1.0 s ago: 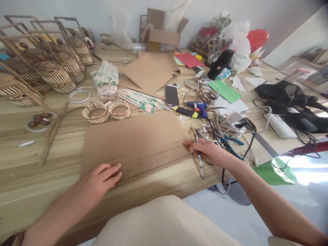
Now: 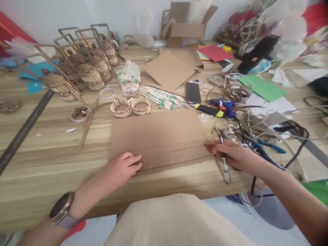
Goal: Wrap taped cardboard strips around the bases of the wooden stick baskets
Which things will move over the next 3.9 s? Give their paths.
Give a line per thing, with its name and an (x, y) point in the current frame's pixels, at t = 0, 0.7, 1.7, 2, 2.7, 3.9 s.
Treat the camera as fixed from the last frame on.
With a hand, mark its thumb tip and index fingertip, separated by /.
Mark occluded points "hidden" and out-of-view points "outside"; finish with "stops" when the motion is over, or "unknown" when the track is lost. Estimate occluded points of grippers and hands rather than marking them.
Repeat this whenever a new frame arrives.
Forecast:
black and clear pen: (223, 156) (223, 158) (222, 157) (223, 157) (223, 158) (221, 175)
right hand: (224, 157)/(216, 157) (224, 156)/(214, 157) (223, 156)/(214, 158) (227, 157)/(214, 158) (226, 157)/(212, 157) (200, 166)/(196, 167)

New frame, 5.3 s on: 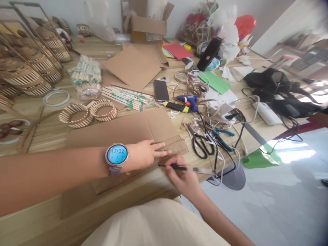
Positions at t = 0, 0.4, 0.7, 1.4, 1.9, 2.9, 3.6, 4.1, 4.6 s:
black and clear pen: (187, 169) (182, 166) (239, 155) (179, 164) (179, 164) (143, 188) (154, 183) (162, 182) (128, 193)
left hand: (129, 166)/(140, 168) (129, 166)/(141, 167) (126, 166)/(137, 166) (128, 175)/(136, 173) (128, 173)/(137, 169) (118, 169)/(137, 173) (118, 171)/(136, 175) (117, 172)/(137, 174) (121, 171)/(137, 175)
right hand: (169, 165)/(168, 168) (166, 164)/(164, 167) (207, 144)/(205, 145) (172, 155)/(167, 154) (172, 155)/(167, 154) (123, 191)/(121, 191) (136, 183)/(134, 185) (141, 182)/(139, 186) (110, 197)/(107, 198)

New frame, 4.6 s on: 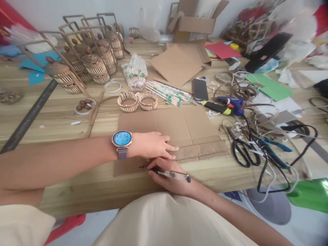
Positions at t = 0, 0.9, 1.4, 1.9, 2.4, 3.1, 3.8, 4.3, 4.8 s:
large brown cardboard sheet: (167, 137) (167, 137) (168, 136) (178, 133) stops
long cardboard strip: (184, 152) (181, 153) (180, 153) (185, 145) (164, 154) stops
black and clear pen: (167, 174) (210, 162) (212, 161) (219, 152) (188, 161) (196, 160) stops
left hand: (158, 155)/(172, 162) (155, 154)/(174, 160) (116, 167)/(114, 158) (131, 167)/(133, 156) (132, 168)/(135, 160) (131, 168)/(135, 162) (130, 167)/(135, 162) (131, 165)/(135, 168) (122, 162)/(151, 158)
right hand: (151, 172)/(149, 172) (196, 155)/(192, 151) (197, 154)/(193, 150) (205, 146)/(201, 143) (174, 155)/(172, 151) (183, 153)/(179, 151) stops

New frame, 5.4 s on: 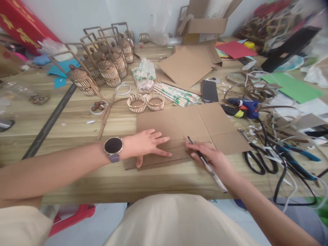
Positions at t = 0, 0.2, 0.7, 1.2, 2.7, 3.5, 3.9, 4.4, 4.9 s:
black and clear pen: (207, 164) (208, 174) (159, 179) (157, 180) (160, 181) (180, 176) (243, 150) (178, 99) (178, 99)
left hand: (140, 166)/(170, 155) (140, 162)/(169, 154) (139, 162)/(170, 156) (139, 159)/(170, 156) (140, 163)/(169, 156) (138, 163)/(168, 156) (135, 164)/(169, 157) (144, 169)/(160, 157) (160, 164)/(167, 154)
right hand: (193, 153)/(185, 148) (178, 165)/(168, 159) (147, 177)/(147, 175) (145, 175)/(143, 174) (147, 176)/(145, 175) (168, 167)/(167, 168) (215, 136)/(210, 133) (207, 94)/(211, 91) unknown

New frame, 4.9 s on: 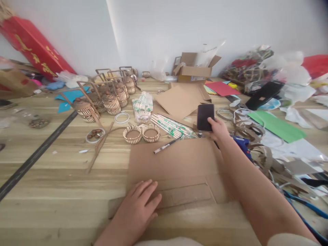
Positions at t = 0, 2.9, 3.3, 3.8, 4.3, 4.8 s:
large brown cardboard sheet: (178, 174) (178, 174) (173, 173) (166, 174) (162, 172) (164, 176)
long cardboard strip: (163, 200) (163, 200) (157, 198) (148, 199) (145, 198) (144, 197)
black and clear pen: (167, 146) (167, 146) (167, 146) (167, 146) (167, 146) (157, 149)
left hand: (151, 209)/(159, 196) (147, 202)/(153, 194) (144, 210)/(155, 194) (133, 209)/(146, 192) (132, 207)/(145, 191) (135, 200)/(144, 191)

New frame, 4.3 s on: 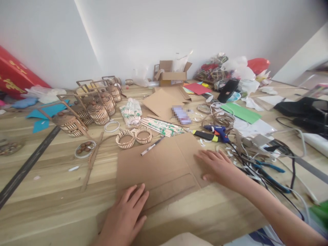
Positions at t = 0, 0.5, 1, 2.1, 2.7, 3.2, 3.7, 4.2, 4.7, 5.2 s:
long cardboard strip: (150, 198) (149, 198) (150, 175) (144, 167) stops
black and clear pen: (152, 146) (153, 149) (168, 151) stops
yellow and black utility knife: (205, 135) (205, 135) (205, 135) (205, 133) (212, 166) (206, 184) (194, 186) stops
left hand: (137, 213)/(148, 193) (140, 204)/(147, 194) (146, 183)/(148, 178) (159, 204)/(158, 187) (158, 201)/(156, 187) (173, 198)/(167, 178) (150, 188)/(150, 174) (164, 177)/(160, 161) stops
right hand: (202, 173)/(194, 156) (161, 143)/(160, 145) (175, 146)/(173, 145) (198, 135)/(199, 131) (203, 158)/(201, 161) (196, 189)/(195, 186) (180, 194)/(179, 191) (189, 192)/(175, 192) (188, 190)/(177, 194) (184, 193)/(174, 194)

